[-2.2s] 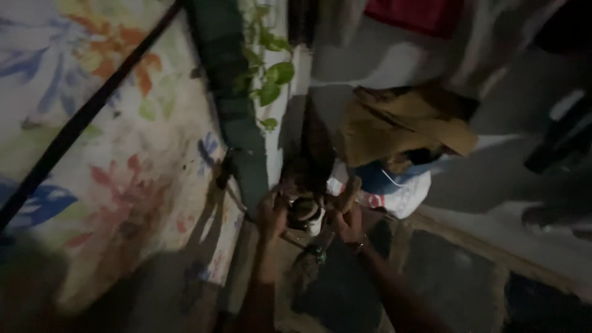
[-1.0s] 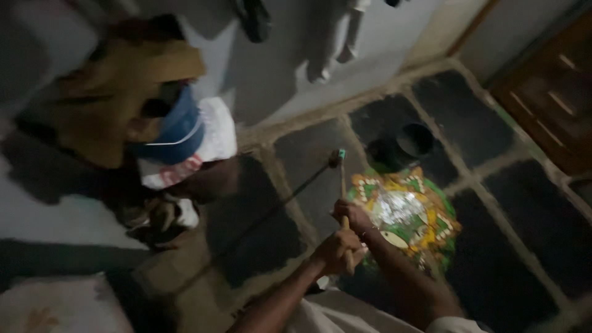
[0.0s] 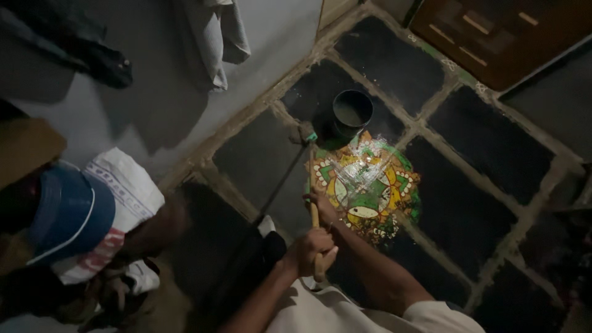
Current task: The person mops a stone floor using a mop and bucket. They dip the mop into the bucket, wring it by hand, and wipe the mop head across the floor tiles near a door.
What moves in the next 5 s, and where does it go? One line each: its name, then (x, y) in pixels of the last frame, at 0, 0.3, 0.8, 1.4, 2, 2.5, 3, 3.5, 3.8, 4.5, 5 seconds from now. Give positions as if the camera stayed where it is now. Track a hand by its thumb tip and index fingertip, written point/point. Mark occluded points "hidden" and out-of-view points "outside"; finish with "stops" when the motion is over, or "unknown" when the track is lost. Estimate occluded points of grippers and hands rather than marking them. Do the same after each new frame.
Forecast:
wooden-handled string mop: (313, 190) (293, 151) (301, 105) (355, 53) (387, 79) (385, 92) (414, 72) (405, 121) (397, 125) (354, 111) (336, 83)
left hand: (334, 250)/(324, 251) (296, 201)/(290, 203) (300, 151)/(294, 152) (360, 61)/(354, 64) (377, 102)/(367, 103) (388, 133)/(373, 133) (481, 195)/(449, 196) (499, 250)/(466, 251) (492, 243)/(457, 238) (377, 151)/(368, 152) (335, 118)/(323, 113)
right hand: (305, 200)/(301, 198) (290, 172)/(286, 166) (298, 136)/(294, 129) (348, 86)/(344, 75) (371, 100)/(372, 97) (374, 108)/(373, 111) (405, 101)/(402, 115) (394, 139)/(394, 155) (388, 142)/(388, 158) (349, 125)/(347, 124) (320, 106)/(324, 98)

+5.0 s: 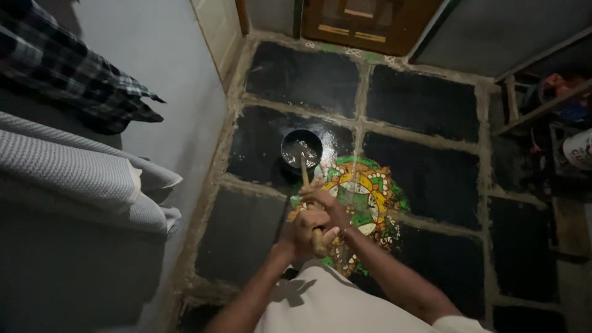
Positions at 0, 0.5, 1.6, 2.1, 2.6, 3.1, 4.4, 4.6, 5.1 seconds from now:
wooden-handled string mop: (307, 185) (332, 189) (342, 177) (340, 180) (344, 180) (340, 179) (361, 199) (353, 194) (353, 197)
left hand: (333, 232)/(318, 232) (388, 251)/(367, 255) (385, 188)/(371, 198) (390, 192)/(377, 202) (390, 198)/(377, 208) (388, 194)/(374, 205) (433, 247)/(422, 250) (405, 236)/(396, 239) (412, 249)/(400, 252)
right hand: (303, 209)/(302, 199) (325, 224)/(324, 218) (346, 182)/(331, 183) (345, 184)/(331, 182) (347, 188)/(340, 191) (341, 188)/(334, 193) (367, 215)/(358, 216) (354, 213)/(348, 213) (354, 226)/(349, 223)

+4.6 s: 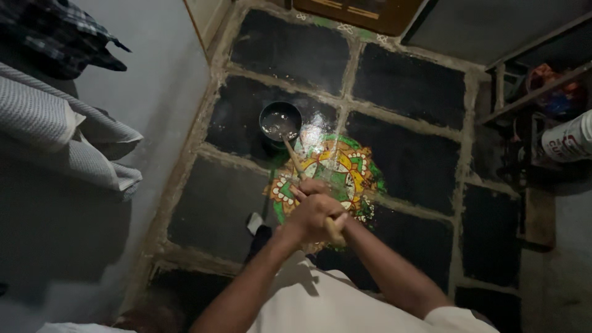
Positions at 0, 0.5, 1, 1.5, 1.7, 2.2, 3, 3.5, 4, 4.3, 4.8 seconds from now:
wooden-handled string mop: (301, 174) (299, 177) (295, 181) (275, 181) (274, 183) (268, 178) (268, 181) (279, 157) (264, 156) (266, 154) (262, 147)
left hand: (342, 219)/(333, 222) (346, 232)/(335, 235) (335, 235)/(325, 236) (266, 208)/(279, 206) (269, 176)/(271, 174) (274, 194)/(268, 196) (246, 211)/(246, 220) (286, 170)/(284, 171) (265, 165)/(262, 176) (254, 193)/(254, 197) (246, 186)/(248, 194)
right hand: (304, 195)/(298, 194) (302, 207)/(297, 205) (291, 214)/(289, 208) (259, 219)/(260, 215) (249, 223)/(260, 221) (280, 199)/(277, 193) (262, 182)/(260, 186) (264, 182)/(258, 185) (288, 142)/(287, 147) (274, 130)/(271, 136) (268, 112)/(267, 115)

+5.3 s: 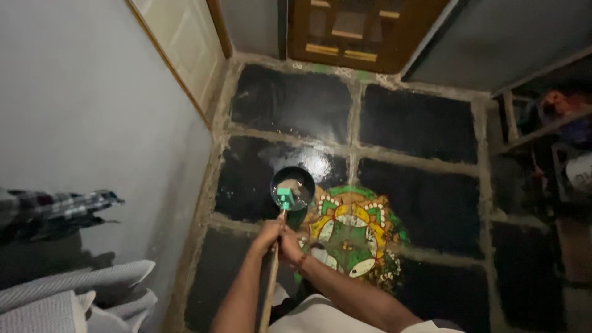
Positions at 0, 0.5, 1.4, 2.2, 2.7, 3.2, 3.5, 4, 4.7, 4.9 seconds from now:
wooden-handled string mop: (278, 242) (283, 229) (293, 212) (301, 221) (285, 223) (297, 223) (298, 219) (302, 213) (296, 201) (305, 203)
left hand: (281, 213)/(284, 226) (281, 204)/(289, 215) (290, 206)/(305, 214) (302, 231)/(299, 233) (283, 224)/(295, 228) (291, 223)/(305, 225) (294, 217)/(304, 220) (296, 208)/(310, 213) (295, 203)/(299, 207) (300, 203)/(310, 209)
right hand: (277, 223)/(272, 222) (306, 198)/(298, 209) (293, 147)/(288, 151) (283, 158)/(282, 158) (283, 156)/(284, 146) (299, 146)/(296, 153) (295, 147)/(296, 140) (299, 134)/(298, 132) (298, 120)/(302, 126) (297, 120)/(302, 125)

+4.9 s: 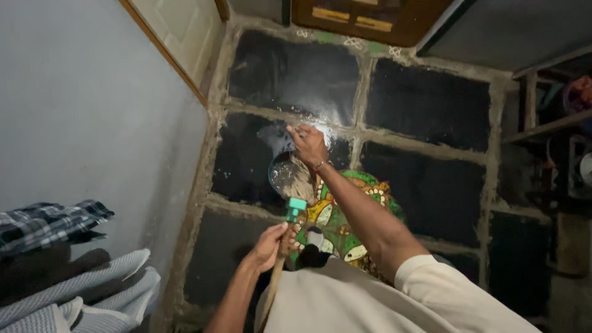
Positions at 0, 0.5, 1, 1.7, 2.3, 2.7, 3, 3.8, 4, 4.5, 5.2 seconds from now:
wooden-handled string mop: (290, 224) (294, 227) (290, 227) (290, 224) (287, 209) (286, 207) (289, 208) (290, 213) (286, 215) (301, 217) (299, 216)
left hand: (285, 223)/(296, 229) (285, 223)/(301, 231) (288, 225)/(300, 223) (287, 219)/(305, 220) (295, 205)/(297, 207) (293, 203)/(292, 204) (296, 205)/(294, 204) (297, 211)/(297, 218) (283, 206)/(295, 213) (297, 213)/(314, 218) (290, 213)/(310, 216)
right hand: (288, 128)/(294, 132) (285, 130)/(292, 139) (279, 124)/(282, 133) (279, 130)/(282, 136) (278, 125)/(284, 131) (302, 126)/(301, 139) (285, 150)/(292, 134) (285, 155)/(284, 133) (282, 154)/(284, 132) (290, 157)/(293, 131) (288, 150)/(288, 123)

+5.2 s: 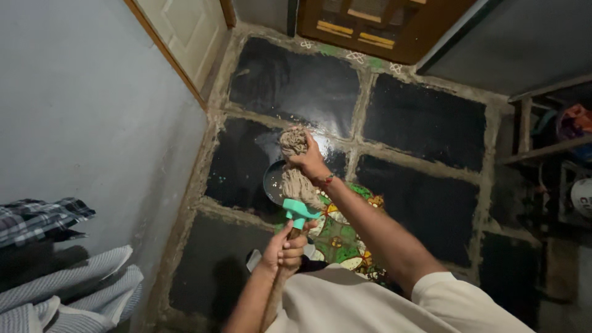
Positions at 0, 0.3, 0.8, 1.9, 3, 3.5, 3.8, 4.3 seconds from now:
wooden-handled string mop: (298, 225) (288, 210) (284, 205) (282, 212) (279, 209) (286, 216) (293, 215) (295, 206)
left hand: (289, 221)/(309, 225) (293, 205)/(294, 206) (291, 200)/(285, 202) (288, 208)/(280, 208) (277, 201)/(288, 205) (279, 208)/(295, 210) (294, 213)/(299, 217) (295, 209)/(292, 206)
right hand: (292, 158)/(293, 131) (303, 154)/(310, 141) (297, 151)/(292, 137) (277, 192)/(287, 170) (289, 158)/(291, 154) (295, 142)/(291, 147) (292, 151)/(293, 153) (285, 153)/(289, 148)

